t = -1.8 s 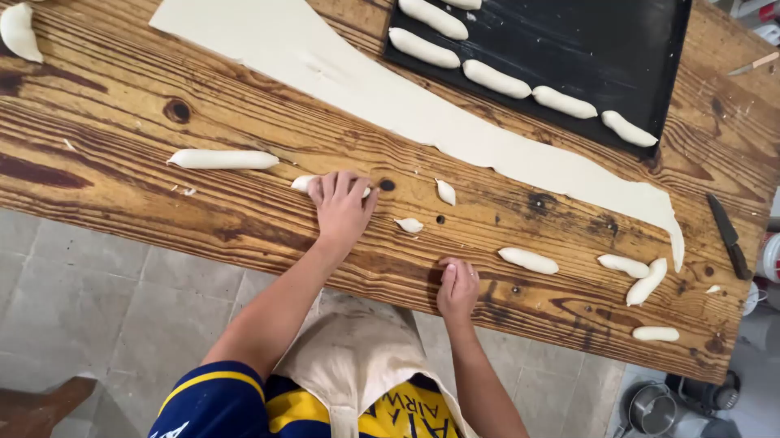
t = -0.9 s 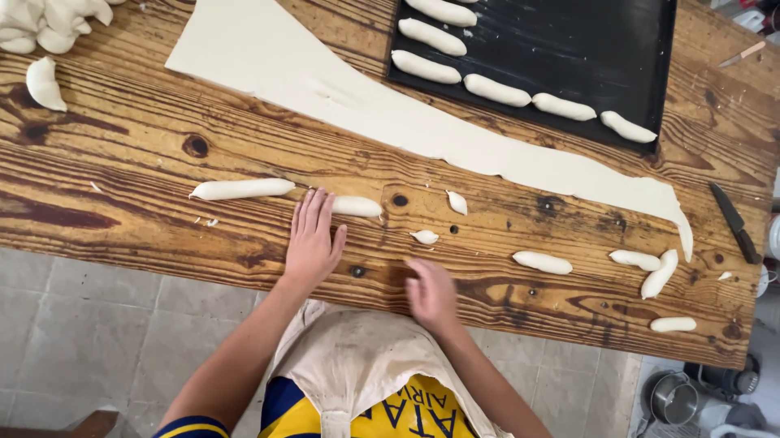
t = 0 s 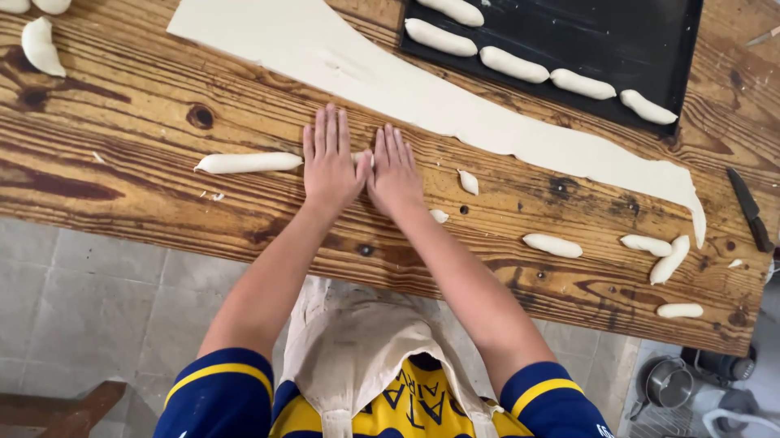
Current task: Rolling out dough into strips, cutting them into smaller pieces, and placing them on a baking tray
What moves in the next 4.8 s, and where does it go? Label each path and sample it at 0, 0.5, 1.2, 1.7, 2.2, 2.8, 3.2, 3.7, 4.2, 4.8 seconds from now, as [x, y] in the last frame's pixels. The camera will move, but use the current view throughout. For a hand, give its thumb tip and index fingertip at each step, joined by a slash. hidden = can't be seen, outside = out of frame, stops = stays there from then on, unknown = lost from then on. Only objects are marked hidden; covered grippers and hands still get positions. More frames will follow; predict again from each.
plump dough roll: [356, 158] [369, 221] [430, 70] outside outside stops
long tapered dough roll: [249, 162] [249, 162] [249, 162] [249, 162] [249, 162] [249, 162] [252, 158] [253, 153] [271, 157] [295, 164]
left hand: [370, 156]/[343, 113] [349, 235]/[336, 195] [410, 84]/[415, 60] outside unknown
right hand: [363, 164]/[377, 133] [376, 234]/[383, 193] [466, 74]/[461, 71] outside outside [504, 217]/[500, 234] [424, 205]/[422, 204] [278, 172]/[274, 133] [284, 141]/[282, 103] [345, 143]/[346, 104]

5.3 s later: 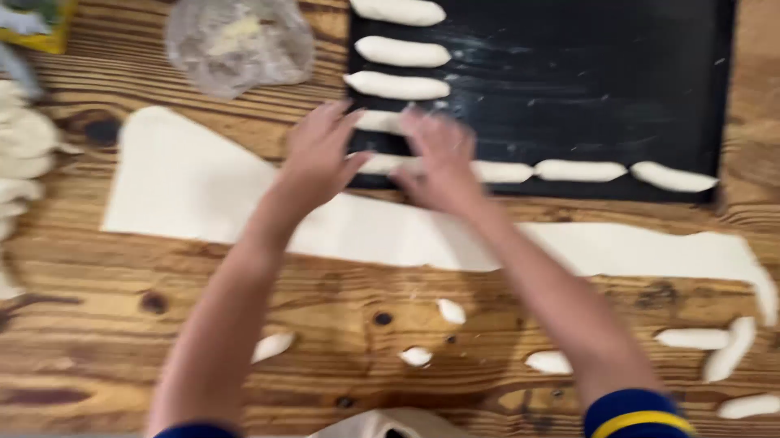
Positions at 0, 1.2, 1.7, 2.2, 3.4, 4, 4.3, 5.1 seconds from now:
long tapered dough roll: [258, 350] [391, 32] hidden hidden hidden hidden hidden hidden
left hand: [365, 163]/[358, 115] [357, 42]/[364, 13] unknown
right hand: [387, 181]/[401, 122] [423, 61]/[423, 26] unknown

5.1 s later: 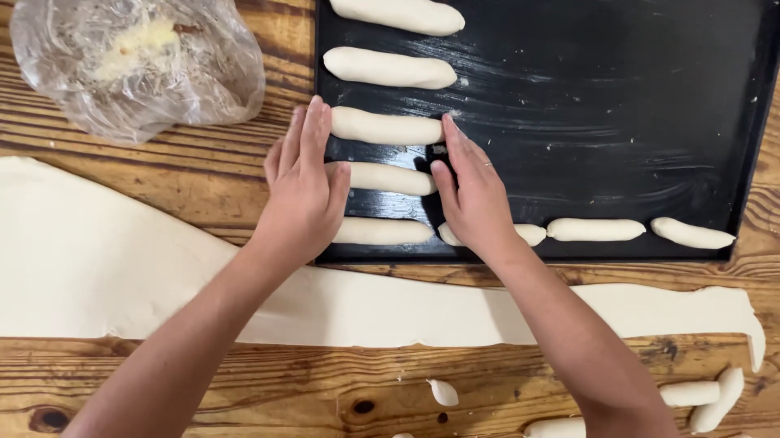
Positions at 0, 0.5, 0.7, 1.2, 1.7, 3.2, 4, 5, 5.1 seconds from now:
elongated dough roll: [558, 430] [558, 430] [558, 430] [558, 430] [558, 430] outside outside outside outside
left hand: [340, 165]/[322, 108] [373, 204]/[367, 164] [359, 197]/[361, 175] [372, 247]/[375, 199] outside outside/[607, 412] outside/[611, 411] [595, 413]/[556, 371] [592, 387]/[559, 346]
right hand: [437, 165]/[447, 118] [401, 209]/[409, 162] [407, 195]/[406, 173] [432, 258]/[423, 233] [443, 437]/[427, 411] outside/[614, 414] outside/[610, 419] [614, 413]/[632, 371] [622, 390]/[642, 349]

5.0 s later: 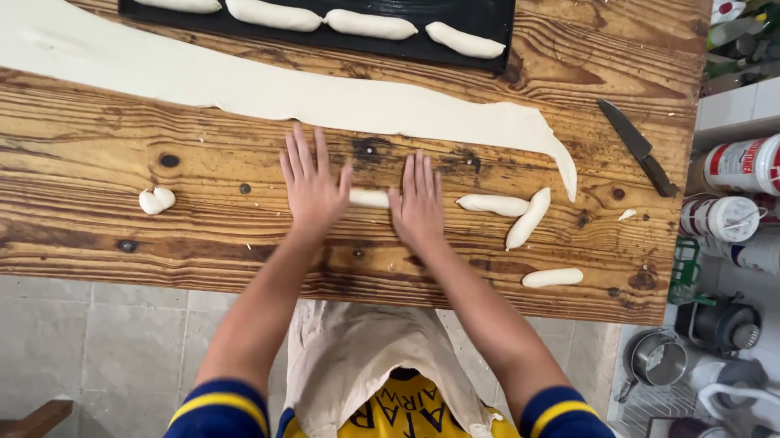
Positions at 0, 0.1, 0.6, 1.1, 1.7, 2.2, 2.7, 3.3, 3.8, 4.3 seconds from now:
elongated dough roll: [368, 197] [366, 186] [362, 248] [351, 268] [357, 253] [362, 222] [362, 241] [360, 237] [362, 211] [363, 212]
left hand: [349, 162]/[318, 129] [343, 136]/[316, 103] [352, 284]/[347, 251] [385, 322]/[390, 287] [415, 233]/[415, 204] [425, 164]/[426, 138] [427, 219]/[421, 185] [430, 223]/[426, 198] [422, 186]/[417, 163] [427, 170]/[419, 150]
right hand: [389, 190]/[408, 156] [391, 163]/[412, 131] [406, 266]/[405, 237] [429, 267]/[425, 248] [448, 271]/[438, 262] [446, 276]/[431, 267] [446, 274]/[431, 274] [446, 278]/[432, 277] [451, 279]/[435, 279] [446, 275]/[428, 274]

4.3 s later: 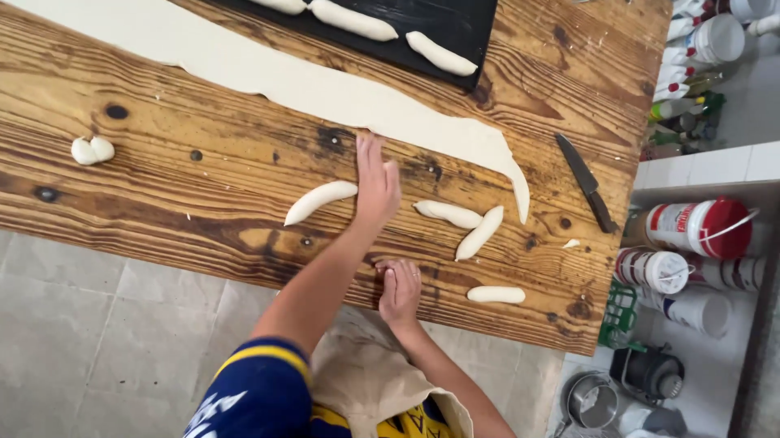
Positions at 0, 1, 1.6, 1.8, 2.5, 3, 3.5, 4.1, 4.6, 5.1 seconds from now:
elongated dough roll: [321, 197] hidden [301, 205] [306, 200] [306, 209] [292, 186] outside outside stops
slightly curved dough roll: [480, 234] [480, 234] [480, 234] [480, 234] [480, 234] [480, 234] [480, 234] [480, 234] [487, 241] [385, 261]
left hand: [390, 163]/[386, 143] [320, 160]/[303, 115] [268, 224]/[259, 195] [317, 232]/[310, 199] [292, 226]/[290, 192] [272, 200]/[274, 180] outside [215, 65]/[228, 48] [332, 246]/[343, 233] [364, 270]/[372, 247]
right hand: [394, 268]/[376, 267] [308, 165]/[317, 134] [321, 237]/[337, 201] [311, 235]/[318, 197] [319, 230]/[321, 197] [313, 197]/[312, 176] outside [357, 157]/[372, 143] [478, 257]/[491, 253] [398, 271]/[396, 250]

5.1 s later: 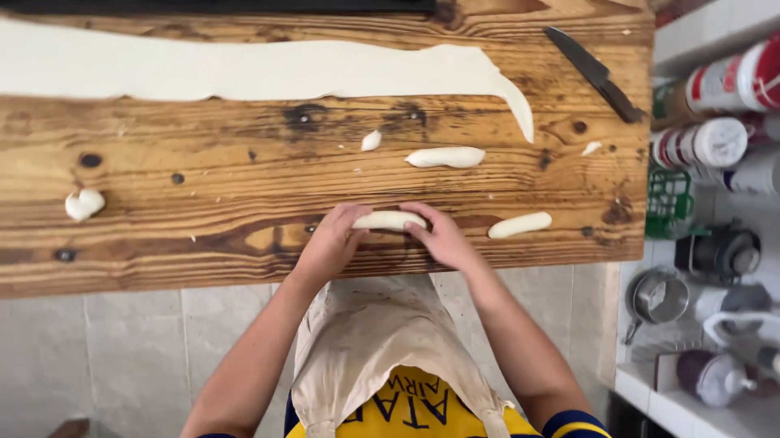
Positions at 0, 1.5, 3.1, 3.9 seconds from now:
slightly curved dough roll: [389, 220] [392, 229] [329, 190] outside
left hand: [371, 235]/[371, 209] [367, 227]/[378, 223] [306, 202]/[303, 181] unknown
right hand: [405, 226]/[398, 205] [381, 242]/[391, 204] [346, 191]/[340, 172] outside

